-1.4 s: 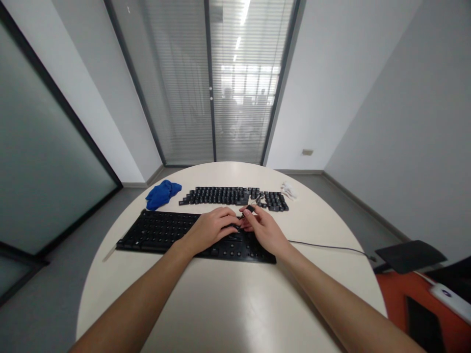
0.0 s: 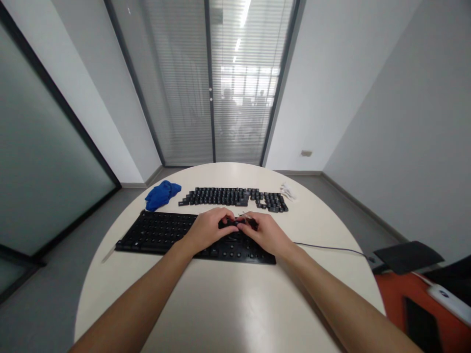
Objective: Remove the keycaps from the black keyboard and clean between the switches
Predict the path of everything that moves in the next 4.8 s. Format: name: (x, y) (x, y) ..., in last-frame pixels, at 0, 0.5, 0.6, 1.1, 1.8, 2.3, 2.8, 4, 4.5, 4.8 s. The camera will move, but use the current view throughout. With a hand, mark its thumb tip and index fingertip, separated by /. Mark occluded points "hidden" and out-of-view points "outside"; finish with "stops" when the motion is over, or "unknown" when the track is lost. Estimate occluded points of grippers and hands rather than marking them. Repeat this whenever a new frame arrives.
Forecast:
black keyboard: (196, 239) (196, 239) (196, 239) (196, 239) (198, 239) (231, 245) (230, 243) (234, 245) (268, 250) (282, 250)
wire keycap puller with black handle: (250, 222) (265, 205) (263, 205) (261, 205) (250, 220) (280, 217) (269, 231) (250, 231) (284, 232) (294, 227)
black keycap: (235, 222) (257, 206) (255, 205) stops
left hand: (236, 228)/(233, 220) (239, 243)/(244, 221) (239, 244)/(244, 222) (240, 244)/(245, 223) (220, 228)/(227, 219) (232, 259)/(236, 223) (243, 264)/(242, 222) (201, 217)/(191, 219) (204, 231)/(202, 221) (211, 234)/(211, 223)
right hand: (239, 224)/(236, 222) (260, 206)/(259, 205) (258, 206)/(257, 205) (256, 207)/(257, 206) (242, 223)/(241, 219) (274, 225)/(274, 222) (269, 211)/(258, 219) (250, 243)/(238, 236) (294, 244)/(283, 239) (297, 233)/(285, 227)

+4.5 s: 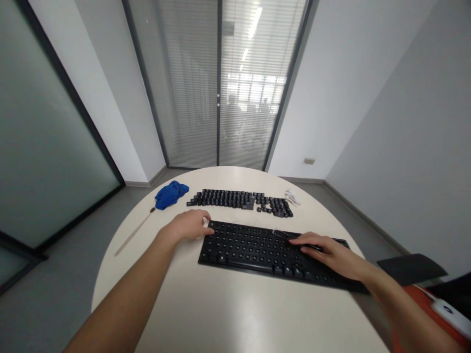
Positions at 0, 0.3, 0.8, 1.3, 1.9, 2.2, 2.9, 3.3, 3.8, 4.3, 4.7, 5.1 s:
black keyboard: (274, 253) (287, 254) (293, 255) stops
wire keycap puller with black handle: (291, 236) (301, 231) (224, 232) (219, 243) (220, 239) (222, 238) (245, 216) (246, 218) (249, 214) stops
black keycap: (204, 256) (204, 256) (204, 256) (204, 256) (204, 256) (217, 253) (237, 223) (235, 223) (237, 221) (242, 220) (241, 224) (241, 225)
left hand: (213, 231)/(210, 221) (219, 234)/(219, 224) (219, 233)/(219, 222) (218, 234)/(218, 223) (218, 233)/(219, 223) (219, 233)/(219, 223) (228, 217)/(228, 216) (233, 228)/(232, 222) (233, 227)/(234, 220) (233, 223)/(240, 222) stops
right hand: (301, 248)/(289, 243) (304, 237)/(292, 231) (224, 232)/(227, 238) (217, 251)/(218, 251) (219, 249)/(216, 246) (219, 249)/(217, 244) (239, 220)/(237, 219) (236, 222)/(236, 224) (241, 216)/(243, 212) (241, 218)/(242, 206) stops

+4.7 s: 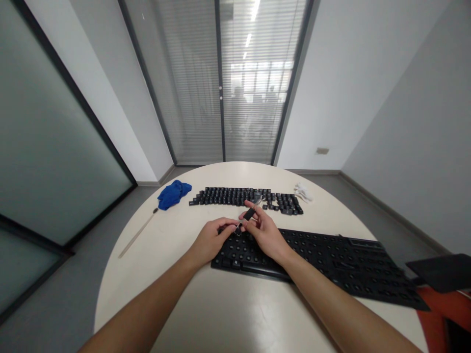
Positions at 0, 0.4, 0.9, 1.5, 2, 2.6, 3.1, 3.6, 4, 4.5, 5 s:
wire keycap puller with black handle: (249, 214) (250, 213) (253, 213) (246, 217) (237, 233) (232, 243) (234, 249) (236, 244) (237, 244) (229, 247) (241, 225)
black keycap: (237, 229) (237, 230) (233, 226) (195, 209) stops
black keycap: (226, 262) (226, 262) (226, 262) (226, 262) (226, 262) (226, 262) (226, 262) (226, 262) (226, 262) (227, 263) (229, 241)
left hand: (236, 226)/(242, 225) (236, 227)/(241, 224) (234, 231)/(237, 222) (194, 208)/(195, 205) (190, 209)/(192, 205) (197, 208)/(199, 204) (219, 226)/(223, 224) (221, 261)/(234, 242) (222, 272)/(228, 253) (222, 273)/(229, 253) (227, 259)/(230, 244)
right hand: (242, 220)/(244, 202) (243, 219)/(245, 202) (244, 216)/(250, 204) (238, 223)/(240, 212) (233, 241)/(228, 237) (230, 254)/(223, 249) (231, 258)/(222, 258) (228, 254)/(224, 257) (228, 253)/(224, 256) (224, 255)/(222, 259) (232, 230)/(229, 230)

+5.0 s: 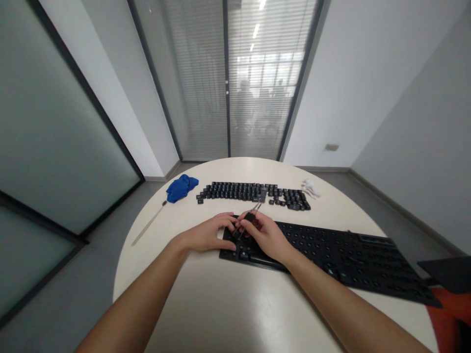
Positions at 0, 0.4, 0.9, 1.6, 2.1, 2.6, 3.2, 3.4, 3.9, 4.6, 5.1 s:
wire keycap puller with black handle: (249, 218) (254, 214) (258, 212) (258, 210) (256, 213) (256, 214) (251, 221) (250, 221) (248, 223) (249, 224) (250, 234)
black keycap: (237, 233) (237, 221) (236, 214) (238, 214) (237, 216) (237, 215) (226, 208) (223, 208) (207, 198) stops
left hand: (235, 250)/(238, 236) (239, 226)/(240, 219) (238, 218)/(242, 209) (240, 219)/(240, 213) (239, 216)/(237, 219) (239, 215)/(240, 216) (229, 212)/(229, 206) (223, 211)/(225, 206) (209, 201)/(211, 197) (207, 202)/(210, 198) (210, 205)/(213, 199)
right hand: (240, 222)/(237, 222) (245, 217)/(242, 215) (247, 213)/(245, 210) (249, 211)/(250, 206) (246, 214)/(247, 212) (246, 214)/(247, 214) (241, 224)/(239, 223) (240, 225)/(239, 223) (238, 227)/(236, 224) (240, 225)/(239, 226) (243, 241)/(243, 241)

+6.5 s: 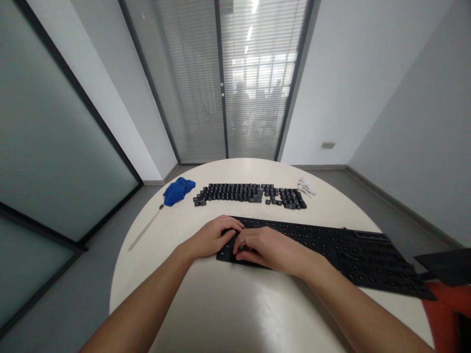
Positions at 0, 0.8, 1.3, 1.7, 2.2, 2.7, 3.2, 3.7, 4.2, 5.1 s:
wire keycap puller with black handle: (243, 244) (255, 217) (253, 217) (257, 218) (258, 213) (257, 214) (252, 214) (254, 221) (254, 223) (251, 228)
black keycap: (240, 256) (241, 233) (240, 229) (239, 225) (236, 219) (236, 219) (232, 216) (238, 219) (239, 219) (223, 215)
left hand: (236, 232)/(245, 233) (240, 239)/(244, 230) (240, 233)/(243, 227) (241, 228)/(244, 227) (240, 224)/(240, 213) (238, 222)/(238, 215) (236, 219)/(237, 213) (240, 223)/(241, 217) (239, 218)/(240, 216) (225, 217)/(227, 211)
right hand: (238, 256)/(234, 259) (243, 225)/(244, 222) (243, 223)/(242, 220) (242, 223)/(243, 221) (247, 214)/(246, 214) (246, 215)/(246, 210) (245, 222)/(245, 210) (243, 223)/(242, 221) (245, 221)/(243, 220) (243, 226)/(236, 225)

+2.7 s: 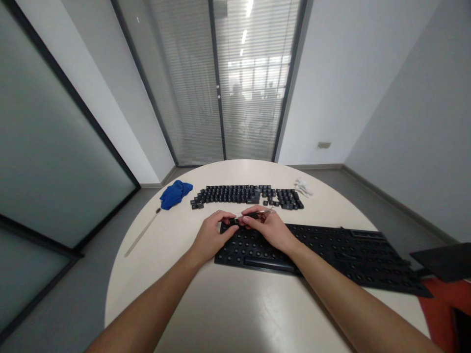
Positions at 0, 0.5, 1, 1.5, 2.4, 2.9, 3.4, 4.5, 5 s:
wire keycap puller with black handle: (254, 216) (249, 216) (251, 223) (251, 225) (248, 230) stops
black keycap: (233, 222) (229, 218) (236, 221) (237, 222) (220, 218) (215, 217) (215, 218) (212, 222) (211, 218)
left hand: (236, 225)/(236, 217) (233, 221)/(235, 215) (237, 225)/(238, 220) (236, 221)/(237, 218) (222, 220)/(224, 213) (218, 218)/(216, 214) (215, 222)/(219, 215) (210, 223)/(218, 219) (211, 221)/(213, 216)
right hand: (244, 217)/(243, 212) (243, 224)/(242, 212) (241, 226)/(239, 223) (242, 224)/(241, 223) (241, 229)/(234, 227) stops

